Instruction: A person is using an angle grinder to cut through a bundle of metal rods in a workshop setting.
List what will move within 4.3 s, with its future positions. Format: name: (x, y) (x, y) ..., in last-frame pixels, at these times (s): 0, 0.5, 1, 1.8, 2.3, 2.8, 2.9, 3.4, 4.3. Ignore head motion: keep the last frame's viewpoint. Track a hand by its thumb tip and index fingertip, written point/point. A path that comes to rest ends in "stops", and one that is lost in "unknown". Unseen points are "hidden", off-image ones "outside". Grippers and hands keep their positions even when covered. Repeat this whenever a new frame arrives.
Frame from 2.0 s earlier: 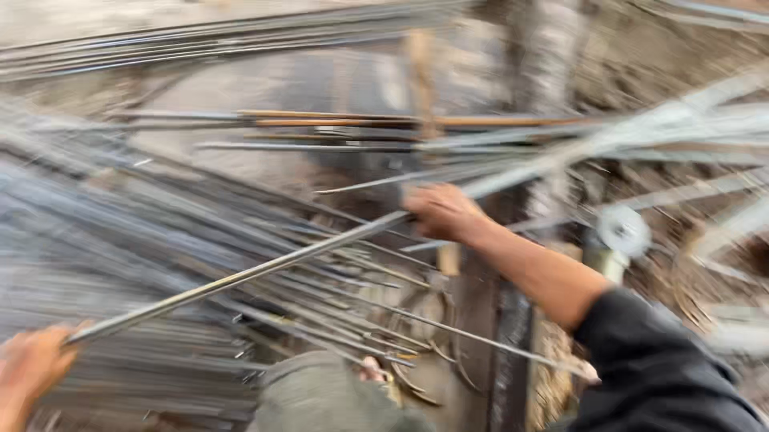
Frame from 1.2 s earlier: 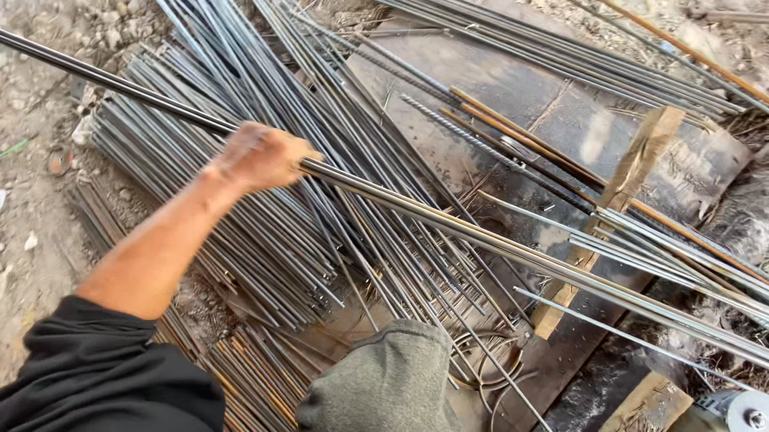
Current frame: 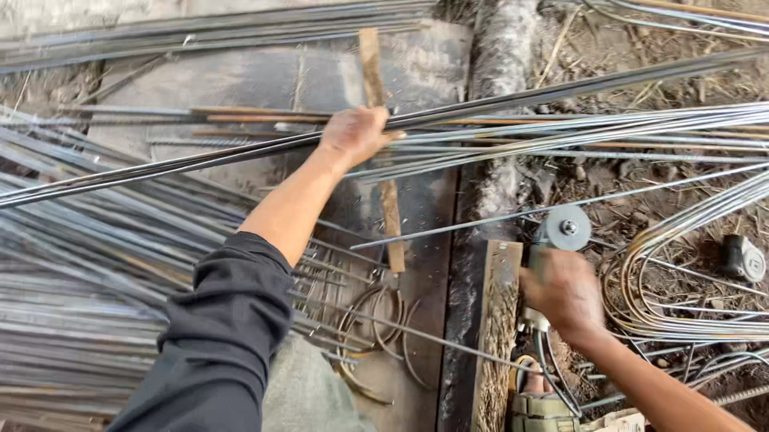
bundle of long grey steel rods: (258, 150) (338, 134) (350, 133) (350, 133) (350, 133) (323, 130) stops
pale green angle grinder: (550, 262) (560, 265) (589, 271) (649, 118) (590, 114) (510, 115) (507, 119) (506, 114) (498, 114)
left hand: (403, 150)/(376, 143) (405, 111)/(371, 81) (570, 241)/(527, 265) (568, 205)/(556, 222) (554, 196)/(557, 230) (446, 133)/(430, 120) (441, 130)/(426, 124) (428, 126)/(420, 124) (427, 125)/(422, 127)
right hand: (515, 289)/(534, 268) (529, 291)/(572, 292) (558, 291)/(596, 280) (579, 157)/(640, 134) (542, 164)/(599, 130) (492, 168)/(519, 126) (490, 166)/(517, 125) (487, 158)/(514, 121) (483, 160)/(504, 126)

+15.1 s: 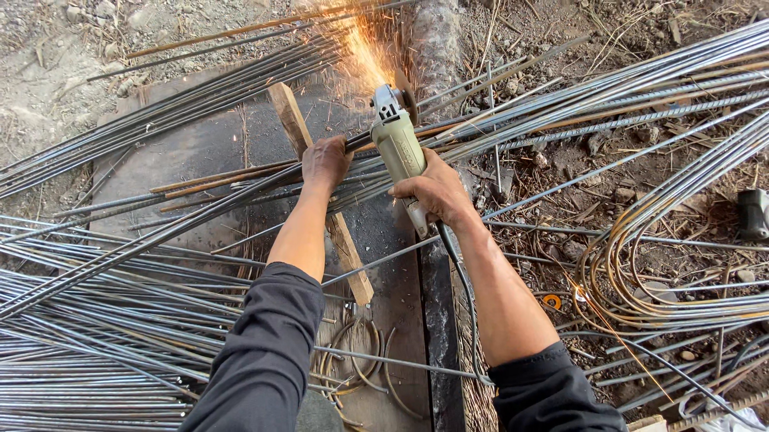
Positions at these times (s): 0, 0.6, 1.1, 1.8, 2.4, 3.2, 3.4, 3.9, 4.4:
pale green angle grinder: (398, 148) (398, 150) (399, 150) (399, 148) (401, 149) (499, 186) (494, 209) (546, 264) (535, 269)
left hand: (349, 158)/(348, 158) (350, 158)/(348, 158) (350, 159)/(348, 158) (350, 159)/(347, 159) (349, 160)/(347, 158) (455, 272)/(451, 282) (455, 288)/(452, 302) (419, 303)/(403, 301) (387, 248)/(371, 251)
right hand: (385, 203)/(412, 157) (392, 204)/(416, 157) (387, 203)/(411, 157) (384, 203)/(410, 157) (389, 201)/(416, 158) (463, 215)/(504, 196) (457, 239)/(508, 216) (526, 300)/(571, 275) (502, 293)/(554, 272)

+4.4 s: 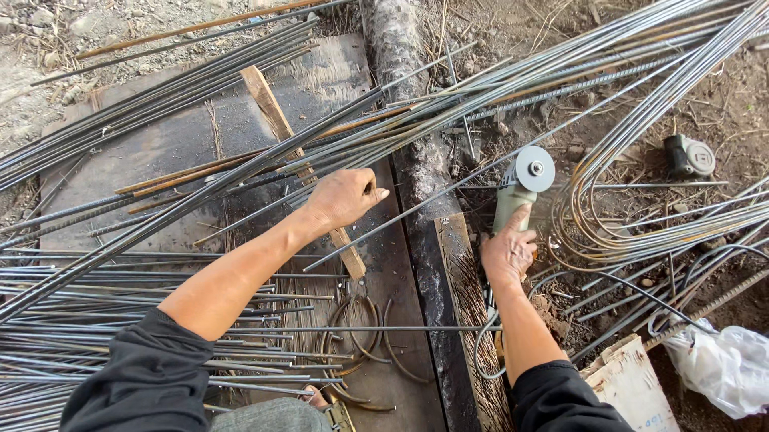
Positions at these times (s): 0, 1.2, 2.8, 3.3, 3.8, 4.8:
bundle of long grey steel rods: (222, 182) (136, 213) (156, 389) (159, 422) outside hidden
pale green angle grinder: (515, 208) (486, 207) stops
left hand: (385, 193)/(369, 201) (249, 297)/(258, 304) (88, 396)/(111, 398) (104, 424)/(121, 431) outside (221, 252)/(208, 262)
right hand: (487, 241)/(531, 211) (330, 129)/(314, 117) unknown

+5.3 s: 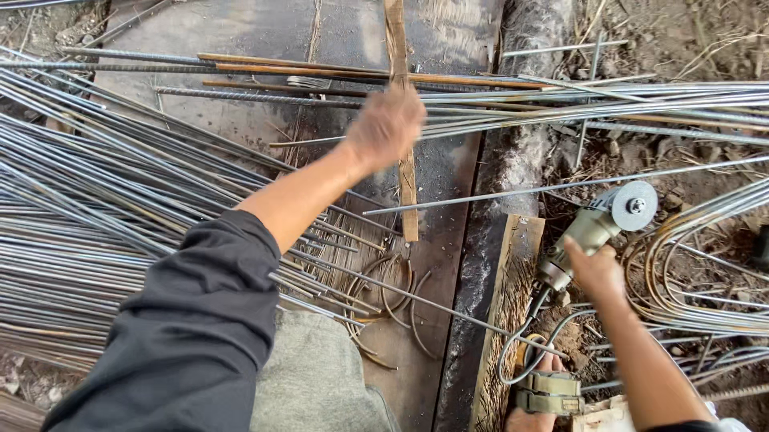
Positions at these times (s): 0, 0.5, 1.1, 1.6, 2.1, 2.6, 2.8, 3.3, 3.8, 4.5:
pale green angle grinder: (589, 236) (603, 242) (536, 170) (467, 157) (380, 121) (383, 120) (382, 123) (383, 121) stops
left hand: (420, 132)/(415, 114) (439, 281)/(442, 274) (486, 257)/(485, 283) (490, 330)/(470, 342) (397, 169)/(354, 155) (406, 154)/(385, 146) (403, 157)/(383, 149) (406, 155)/(384, 147) (405, 154)/(384, 146) (403, 150)/(384, 144)
right hand: (561, 248)/(607, 259) (564, 260)/(603, 262) (492, 206)/(524, 186) (433, 203)/(473, 167) (358, 178)/(396, 141) (365, 171)/(396, 141) (366, 172)/(397, 143) (371, 169)/(397, 142) (369, 171)/(395, 142) (367, 173)/(391, 147)

